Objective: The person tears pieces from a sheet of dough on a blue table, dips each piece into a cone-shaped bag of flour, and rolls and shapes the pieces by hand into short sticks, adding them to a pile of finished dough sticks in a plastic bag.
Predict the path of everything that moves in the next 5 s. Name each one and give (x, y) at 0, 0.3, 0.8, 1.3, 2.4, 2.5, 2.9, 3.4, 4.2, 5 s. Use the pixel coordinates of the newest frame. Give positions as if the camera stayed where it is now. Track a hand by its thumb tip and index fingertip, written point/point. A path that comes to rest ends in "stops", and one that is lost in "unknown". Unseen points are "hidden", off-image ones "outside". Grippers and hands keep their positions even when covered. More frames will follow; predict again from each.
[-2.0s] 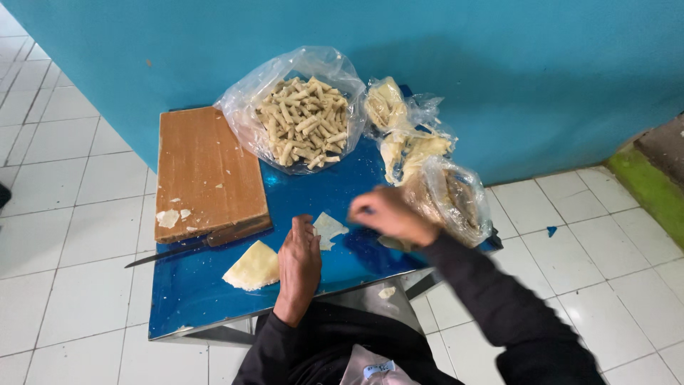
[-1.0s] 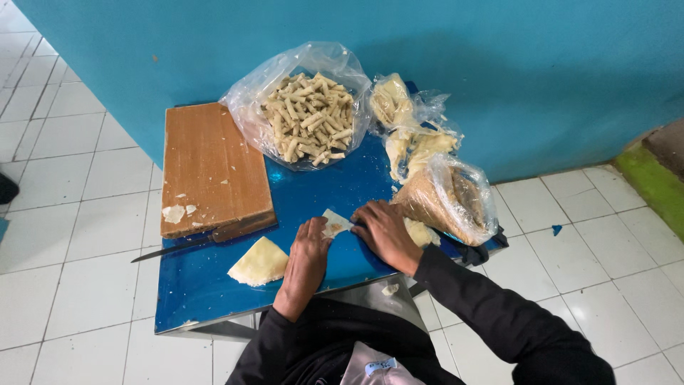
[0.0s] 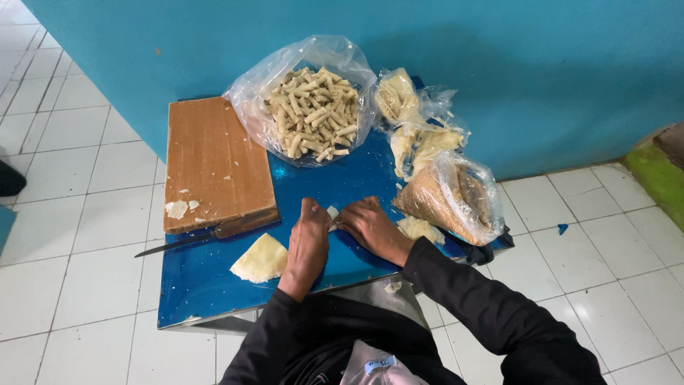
stack of triangular dough sheets: (261, 260) (261, 260) (261, 260) (261, 260) (261, 260) (261, 260) (269, 259) (275, 255) (305, 240) (268, 257)
thin dough wrapper piece: (332, 218) (331, 217) (330, 220) (329, 219) (323, 209) (319, 214) (321, 201) (321, 70) (308, 226) (328, 225)
left hand: (326, 222)/(327, 220) (326, 220)/(325, 218) (327, 229)/(327, 220) (326, 228)/(326, 215) (272, 242)/(277, 225) (257, 244)/(243, 234) (266, 259)/(243, 250) (271, 250)/(250, 245) (313, 235)/(300, 220) (265, 258)/(244, 239)
right hand: (339, 227)/(338, 221) (336, 220)/(337, 216) (335, 222)/(335, 218) (334, 220)/(336, 216) (333, 216)/(328, 209) (327, 217)/(325, 213) (330, 199)/(329, 198) (336, 92)/(335, 93) (319, 232)/(318, 229) (346, 227)/(334, 225)

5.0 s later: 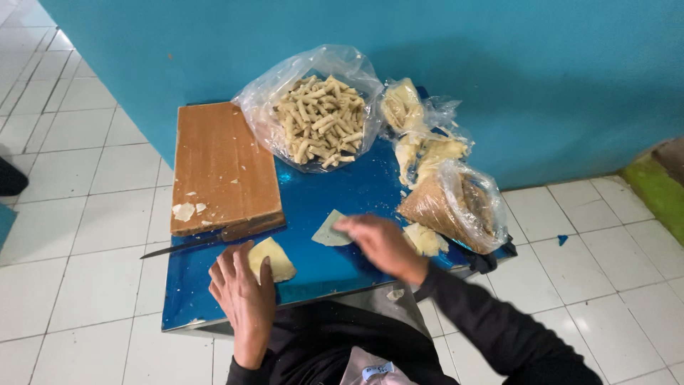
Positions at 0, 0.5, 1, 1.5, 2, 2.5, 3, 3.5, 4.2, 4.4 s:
left hand: (268, 262)/(248, 243) (328, 240)/(310, 235) (328, 239)/(312, 234) (329, 239)/(313, 234) (323, 238)/(318, 232) (318, 239)/(322, 225) (321, 240)/(321, 225) (325, 233)/(319, 220) (333, 241)/(333, 224) (332, 238)/(332, 226)
right hand: (350, 233)/(338, 231) (423, 165)/(415, 164) (391, 197)/(367, 201) (361, 219)/(339, 208) (388, 199)/(366, 191) (475, 207)/(475, 209) (484, 218)/(478, 223) (357, 221)/(354, 219) (377, 245)/(361, 235) (377, 241)/(367, 237)

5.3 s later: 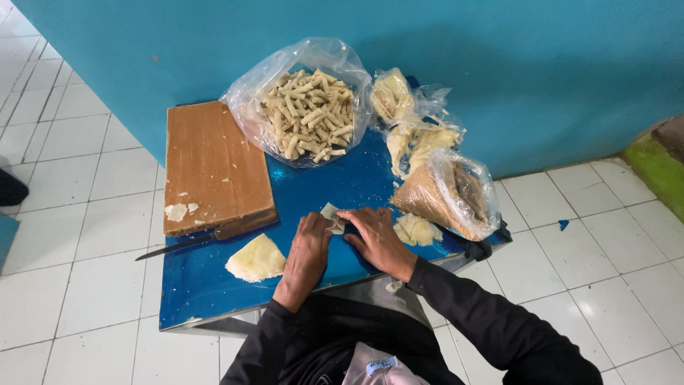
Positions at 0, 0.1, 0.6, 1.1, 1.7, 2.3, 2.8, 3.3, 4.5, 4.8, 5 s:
thin dough wrapper piece: (333, 218) (334, 221) (334, 218) (332, 216) (332, 214) (326, 208) (323, 197) (301, 99) hidden hidden hidden
thin dough wrapper piece: hidden hidden hidden hidden hidden hidden hidden hidden (295, 220) (322, 219) (333, 227)
left hand: (330, 232)/(332, 223) (331, 237)/(332, 224) (324, 219)/(328, 216) (331, 226)/(331, 220) (324, 217)/(323, 216) (313, 220)/(312, 211) (241, 263)/(218, 257) (257, 261)/(236, 258) (254, 262)/(234, 250) (257, 259)/(235, 249) (261, 253)/(236, 249)
right hand: (346, 237)/(338, 213) (345, 234)/(339, 218) (340, 215)/(341, 212) (338, 226)/(339, 218) (340, 221)/(340, 215) (347, 215)/(331, 202) (335, 205)/(324, 191) (305, 104)/(302, 98) (310, 212)/(306, 213) (332, 223)/(331, 216) (292, 259)/(292, 241)

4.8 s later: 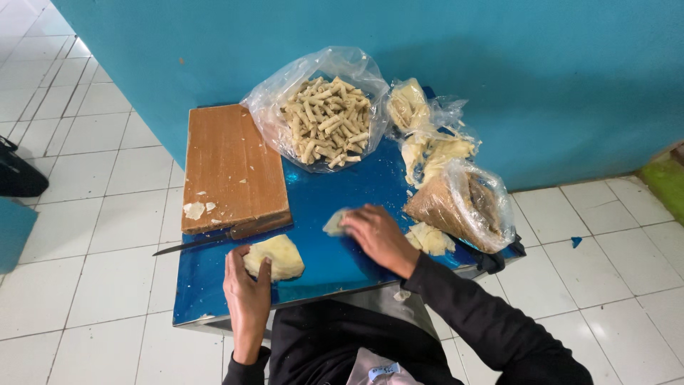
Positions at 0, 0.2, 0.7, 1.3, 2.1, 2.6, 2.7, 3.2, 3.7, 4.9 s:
thin dough wrapper piece: (337, 224) (352, 233) stops
thin dough wrapper piece: hidden hidden (330, 214) (343, 223) stops
left hand: (267, 260)/(247, 249) (272, 255)/(247, 249) (268, 257)/(246, 248) (331, 238)/(321, 225) (335, 240)/(325, 234) stops
right hand: (343, 228)/(342, 221) (302, 262)/(303, 244) (336, 205)/(335, 205) (355, 247)/(346, 238) (427, 168)/(419, 168) (434, 168)/(413, 177) (420, 179)/(398, 186) (380, 219)/(353, 206) (376, 223)/(342, 208) (402, 194)/(380, 187)

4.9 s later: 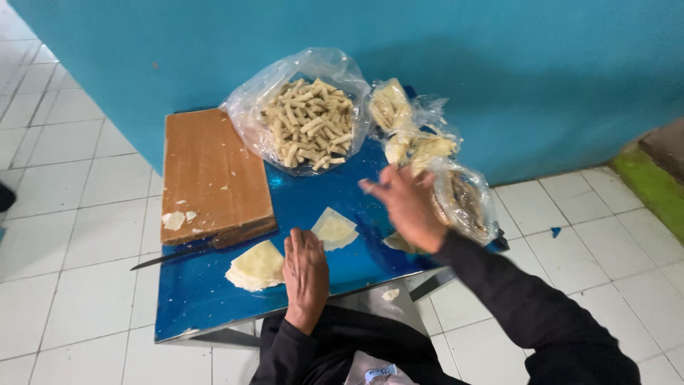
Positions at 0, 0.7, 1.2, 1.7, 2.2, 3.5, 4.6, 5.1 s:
left hand: (320, 244)/(314, 241) (321, 240)/(316, 240) (322, 240)/(314, 231) (333, 248)/(322, 230) (326, 238)/(325, 227) (328, 224)/(327, 225) (325, 231)/(324, 228) (323, 232)/(325, 223)
right hand: (388, 193)/(366, 188) (480, 219)/(477, 222) (407, 208)/(408, 204) (354, 240)/(334, 238) (375, 246)/(365, 241) (338, 229)/(336, 226) (333, 233)/(333, 226) (344, 234)/(336, 224)

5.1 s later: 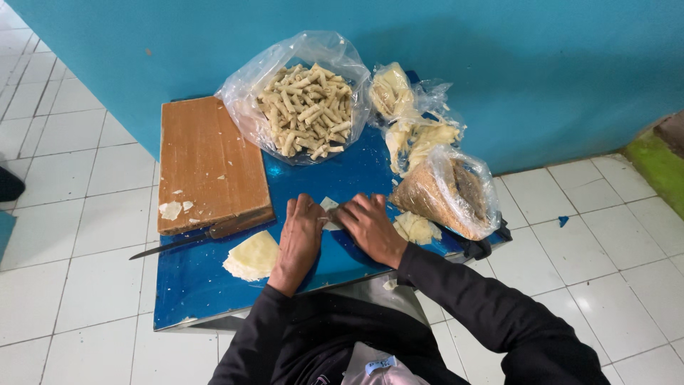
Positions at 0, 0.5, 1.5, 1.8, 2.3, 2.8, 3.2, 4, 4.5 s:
thin dough wrapper piece: (329, 211) (326, 203) (296, 76) hidden hidden hidden hidden hidden hidden
left hand: (322, 222)/(325, 213) (318, 224)/(311, 218) (319, 217)/(318, 218) (320, 220)/(319, 214) (321, 221)/(320, 213) (320, 223)/(315, 209) (318, 220)/(310, 207) (320, 219)/(308, 200) (326, 231)/(322, 205)
right hand: (343, 223)/(336, 214) (342, 208)/(327, 197) (306, 72)/(301, 59) (315, 115)/(296, 111) (300, 72)/(281, 60) (475, 173)/(468, 180) (472, 206)/(466, 206) (330, 216)/(335, 214) (371, 225)/(342, 212)

